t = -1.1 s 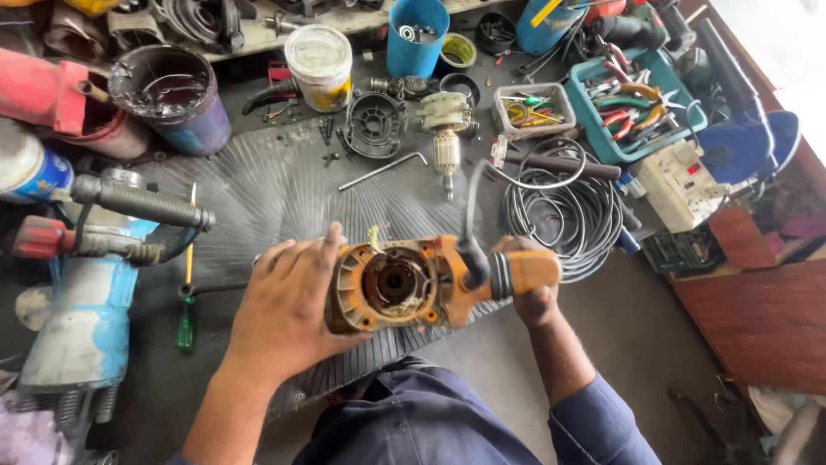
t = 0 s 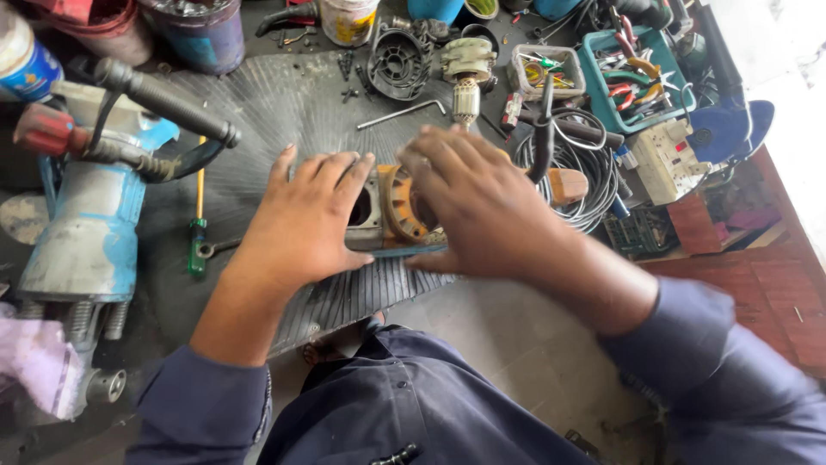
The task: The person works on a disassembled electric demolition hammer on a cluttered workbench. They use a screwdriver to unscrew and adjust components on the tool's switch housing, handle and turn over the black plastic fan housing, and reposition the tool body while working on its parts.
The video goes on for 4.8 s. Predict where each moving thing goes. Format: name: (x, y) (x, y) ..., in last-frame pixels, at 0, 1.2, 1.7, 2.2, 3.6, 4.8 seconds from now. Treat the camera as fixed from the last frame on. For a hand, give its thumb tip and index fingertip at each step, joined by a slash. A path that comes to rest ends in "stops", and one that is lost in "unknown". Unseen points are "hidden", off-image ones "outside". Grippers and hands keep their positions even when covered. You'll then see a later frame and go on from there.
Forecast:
orange and blue demolition hammer body: (419, 209) (430, 199) (420, 188) (424, 215) (412, 214) (421, 217)
left hand: (368, 265)/(366, 155) (362, 244)/(355, 135) (350, 233)/(344, 128) (341, 262)/(337, 136) (252, 228)/(235, 229) (313, 212)/(314, 196)
right hand: (414, 262)/(412, 153) (553, 235)/(572, 221) (520, 225)/(551, 196) (493, 248)/(483, 224) (477, 226)/(471, 209) (505, 261)/(504, 242)

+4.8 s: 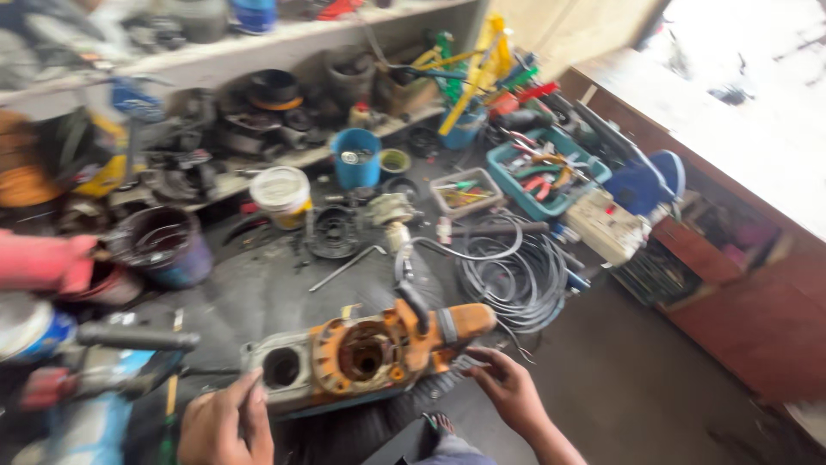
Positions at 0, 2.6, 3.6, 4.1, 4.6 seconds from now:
orange and blue demolition hammer body: (368, 358) (337, 384) (360, 358) stops
blue-handled screwdriver: hidden hidden (499, 365) (471, 380) (487, 372)
left hand: (261, 388)/(257, 374) (406, 378)/(398, 364) (481, 384)/(472, 371) (449, 367)/(441, 363) (457, 343)/(446, 342)
right hand: (473, 372)/(468, 352) (481, 96)/(458, 76) (505, 375)/(491, 368) (477, 386)/(456, 380) (483, 376)/(453, 376)

